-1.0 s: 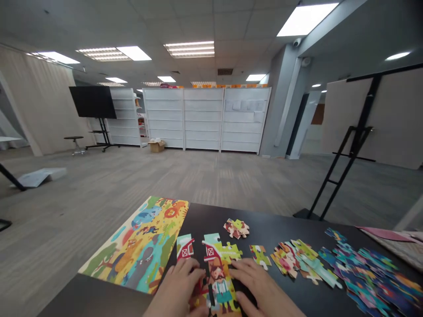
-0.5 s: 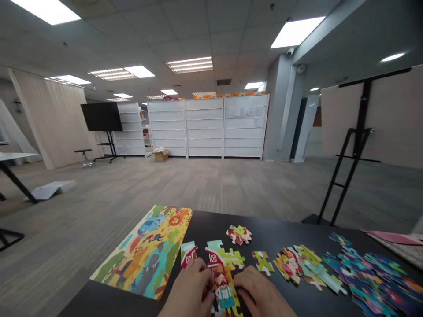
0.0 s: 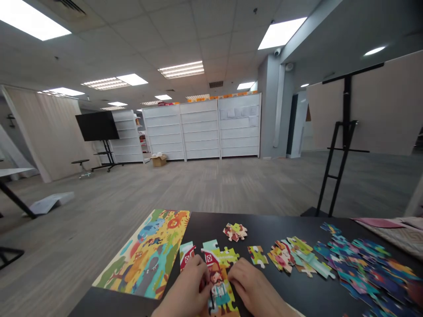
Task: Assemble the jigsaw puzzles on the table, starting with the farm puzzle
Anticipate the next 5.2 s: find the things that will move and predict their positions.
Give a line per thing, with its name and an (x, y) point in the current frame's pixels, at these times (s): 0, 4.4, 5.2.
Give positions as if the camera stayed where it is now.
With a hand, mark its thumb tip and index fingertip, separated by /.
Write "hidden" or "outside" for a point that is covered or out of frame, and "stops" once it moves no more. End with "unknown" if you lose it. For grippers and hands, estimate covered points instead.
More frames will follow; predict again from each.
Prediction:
red barn edge piece with white X window: (187, 254) (209, 273) (209, 275)
joined puzzle section with farmer and barn: (219, 280) hidden (242, 263)
left hand: (205, 286)/(208, 286) (211, 302)/(219, 261) (207, 300)/(217, 265)

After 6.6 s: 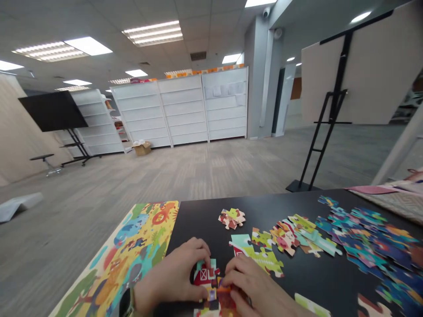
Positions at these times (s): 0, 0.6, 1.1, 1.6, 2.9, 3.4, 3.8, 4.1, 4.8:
red barn edge piece with white X window: (206, 275) (205, 264) (205, 267) (206, 267) (205, 262) (208, 258) stops
joined puzzle section with farmer and barn: (249, 254) (248, 254) (247, 252) (247, 253) (247, 252) (242, 280) stops
left hand: (205, 303)/(210, 275) (200, 277)/(212, 262) (203, 280)/(213, 266) (201, 259)/(213, 257) (200, 260)/(208, 253) (204, 252)/(211, 250) (207, 251)/(213, 250) (207, 253)/(213, 248) (206, 256)/(212, 246)
right hand: (239, 293)/(223, 294) (237, 291)/(224, 295) (238, 291)/(224, 294) (239, 295)/(225, 298) (210, 281)/(207, 279) (274, 228)/(265, 228) (283, 217)/(272, 217) (307, 217)/(285, 210) (312, 230)/(307, 235)

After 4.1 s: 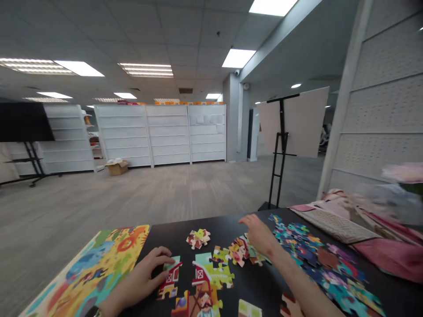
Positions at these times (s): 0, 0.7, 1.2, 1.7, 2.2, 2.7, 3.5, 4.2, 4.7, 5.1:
red barn piece with white stripe: hidden (255, 242) (240, 250) (196, 275) (180, 298) (198, 283) (190, 279) (184, 281) (186, 280) (184, 278)
left hand: (170, 272)/(176, 267) (169, 275)/(176, 266) (168, 274)/(175, 265) (168, 278)/(173, 265) (168, 280)/(173, 264) (160, 278)/(167, 262) (178, 302)/(188, 287) (153, 298)/(169, 258) (156, 307)/(174, 270) (159, 309)/(173, 275)
right hand: (253, 231)/(239, 227) (255, 241)/(252, 246) (239, 260)/(234, 249) (190, 279)/(182, 277) (176, 314)/(164, 303) (197, 287)/(188, 289) (207, 280)/(191, 285) (204, 288)/(193, 296) (195, 288)/(185, 286) (186, 289)/(176, 280)

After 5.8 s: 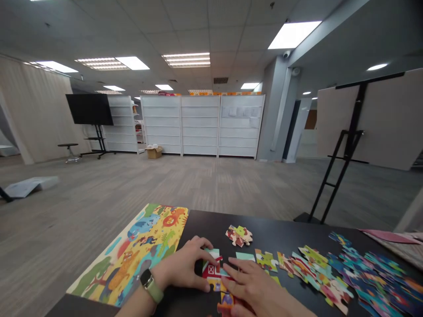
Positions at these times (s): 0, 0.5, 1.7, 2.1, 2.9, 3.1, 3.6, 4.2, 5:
red barn piece with white stripe: (223, 270) (225, 271) (230, 279) stops
lime green and cream puzzle piece: (241, 231) (241, 231) (241, 231) (246, 233) (240, 227) (224, 220) (221, 229) stops
reddish farm puzzle piece: hidden hidden hidden hidden hidden (236, 238) (240, 237) (237, 236) (221, 241)
yellow-green puzzle piece: hidden hidden hidden hidden hidden (305, 265) (300, 257) (302, 256) (298, 254)
left hand: (214, 300)/(220, 269) (215, 301)/(219, 268) (229, 286)/(234, 280) (243, 253)/(251, 238) (244, 233)/(243, 224) (225, 225)/(225, 216) (247, 246)/(251, 245) (242, 240)/(246, 238) (227, 246)/(222, 247)
right hand: (233, 310)/(218, 284) outside/(219, 286) (286, 277)/(268, 265) (334, 251)/(311, 235) (319, 252)/(306, 251) (316, 269)/(304, 267) (298, 261)/(290, 257) (299, 257)/(292, 253) (294, 258)/(288, 253)

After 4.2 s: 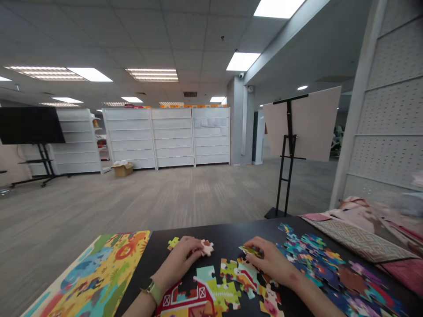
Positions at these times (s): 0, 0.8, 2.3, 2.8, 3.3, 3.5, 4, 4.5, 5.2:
reddish farm puzzle piece: (197, 248) (175, 259) outside outside outside hidden hidden hidden hidden
barn roof and sky puzzle piece: (247, 279) (247, 279) (247, 279) (247, 279) (247, 279) (247, 279) (247, 279) (246, 276) (179, 280)
left hand: (200, 251)/(204, 248) (179, 264)/(176, 265) outside outside/(142, 294) outside/(133, 283) (168, 314)/(172, 264) (169, 256)/(171, 251) (167, 263)/(172, 257) (167, 266)/(173, 256)
right hand: (247, 254)/(244, 252) (243, 256)/(241, 253) (243, 258)/(240, 253) (242, 258)/(240, 253) (243, 258)/(240, 253) (244, 261)/(241, 253) (248, 256)/(244, 249) (253, 267)/(247, 259) (187, 274)/(182, 271)

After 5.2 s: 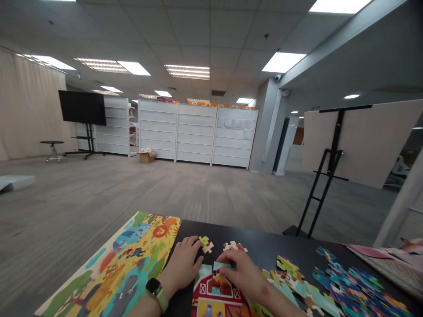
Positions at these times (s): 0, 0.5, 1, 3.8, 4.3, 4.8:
barn roof and sky puzzle piece: (221, 276) (215, 284) (215, 284) hidden hidden hidden
left hand: (200, 257)/(204, 249) (201, 257)/(205, 247) (201, 257)/(205, 247) outside/(241, 301) outside/(238, 299) outside/(241, 302)
right hand: (224, 271)/(217, 266) (221, 284)/(211, 286) (216, 305)/(208, 274) outside outside outside

